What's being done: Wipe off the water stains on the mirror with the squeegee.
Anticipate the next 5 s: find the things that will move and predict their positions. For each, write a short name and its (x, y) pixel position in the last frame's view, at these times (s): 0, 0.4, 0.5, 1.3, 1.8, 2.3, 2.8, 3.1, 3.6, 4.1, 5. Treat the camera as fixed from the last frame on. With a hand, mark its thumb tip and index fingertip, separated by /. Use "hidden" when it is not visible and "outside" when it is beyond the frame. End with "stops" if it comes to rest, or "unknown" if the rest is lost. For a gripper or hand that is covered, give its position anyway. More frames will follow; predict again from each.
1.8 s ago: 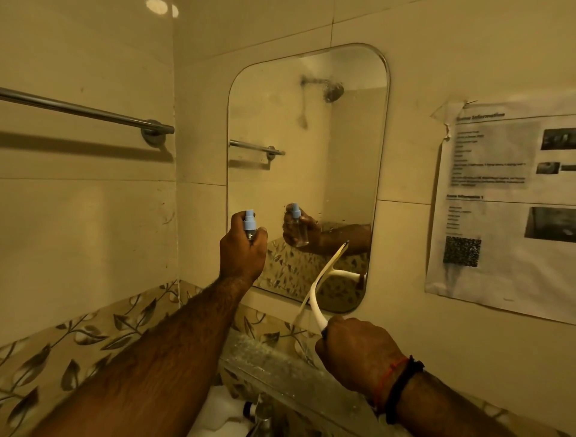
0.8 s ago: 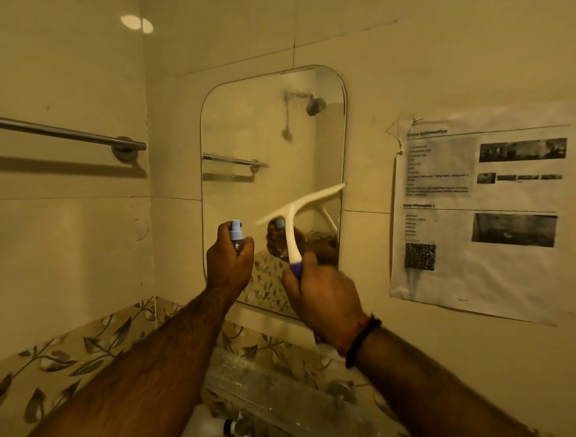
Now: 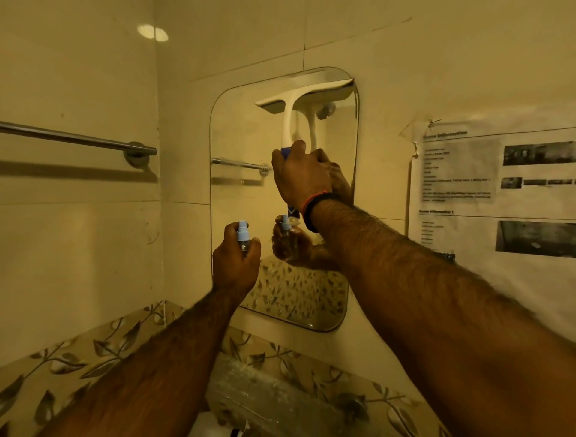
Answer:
small clear spray bottle with blue nozzle: (244, 241) (247, 246) (246, 249) (240, 265) (244, 272) (264, 272) (275, 276) (279, 275) (268, 252) (227, 227) (172, 235)
white squeegee with blue grip: (288, 124) (288, 156) (288, 168) (280, 280) (287, 306) (299, 314) (320, 332) (334, 351) (322, 266) (281, 146) (237, 129)
left hand: (254, 236)/(243, 223) (257, 242)/(245, 229) (256, 244)/(245, 231) (252, 261)/(239, 248) (256, 269)/(244, 254) (276, 268)/(260, 253) (286, 272)/(272, 257) (292, 270)/(278, 254) (281, 247)/(267, 232) (239, 221)/(225, 208) (184, 232)/(169, 214)
right hand: (284, 176)/(283, 155) (284, 191)/(287, 188) (282, 201)/(287, 197) (273, 311)/(286, 314) (289, 339)/(301, 335) (309, 345)/(322, 342) (332, 366)/(347, 362) (344, 387)/(358, 382) (322, 303)/(332, 300) (279, 177)/(293, 178) (231, 152)/(241, 158)

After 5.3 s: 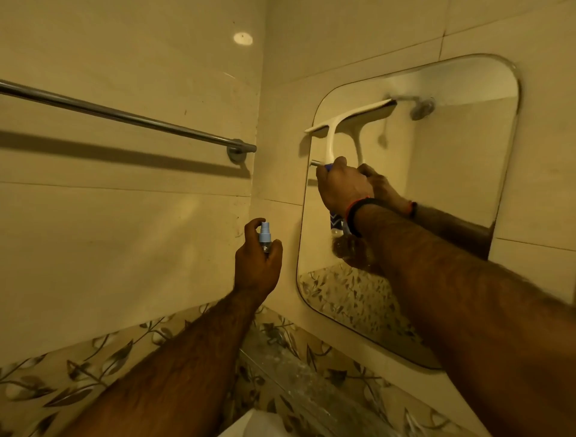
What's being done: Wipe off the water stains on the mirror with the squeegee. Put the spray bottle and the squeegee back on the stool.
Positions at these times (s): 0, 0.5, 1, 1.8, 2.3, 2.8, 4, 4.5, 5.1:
small clear spray bottle with blue nozzle: (265, 241) (271, 254) (285, 264) (335, 276) (353, 278) (349, 287) (394, 303) (420, 288) outside
white squeegee with blue grip: (330, 144) (315, 213) (321, 279) (391, 303) (430, 294) (430, 351) (490, 433) (513, 303) outside
left hand: (276, 239)/(263, 221) (282, 251)/(269, 234) (297, 262)/(282, 245) (352, 274)/(332, 251) (369, 275)/(351, 253) (365, 284)/(345, 261) (412, 302)/(392, 274) (440, 286)/(416, 259) outside
right hand: (323, 166)/(332, 172) (311, 240)/(319, 245) (323, 305)/(336, 309) (403, 336)/(417, 340) (438, 331)/(450, 333) (444, 394)/(454, 390) outside (514, 348)/(532, 345) outside

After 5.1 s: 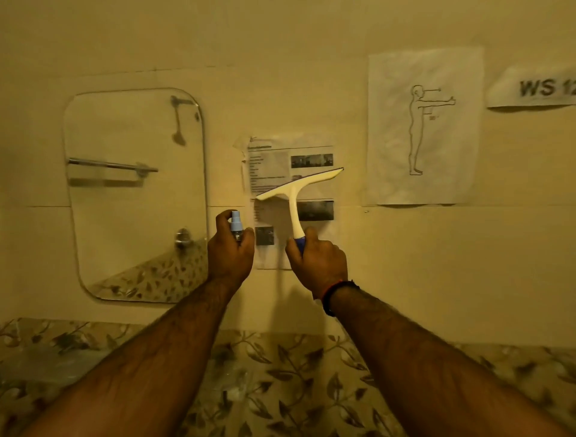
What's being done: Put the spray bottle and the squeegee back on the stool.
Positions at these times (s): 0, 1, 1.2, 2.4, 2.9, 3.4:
small clear spray bottle with blue nozzle: (237, 231) (363, 303) (357, 353) outside outside outside
white squeegee with blue grip: (294, 213) (421, 299) (423, 355) outside outside outside
left hand: (248, 225)/(233, 212) (376, 301)/(360, 282) (375, 355)/(353, 331) outside outside outside
right hand: (290, 238)/(304, 242) (418, 329)/(428, 327) (419, 387)/(432, 388) outside outside outside

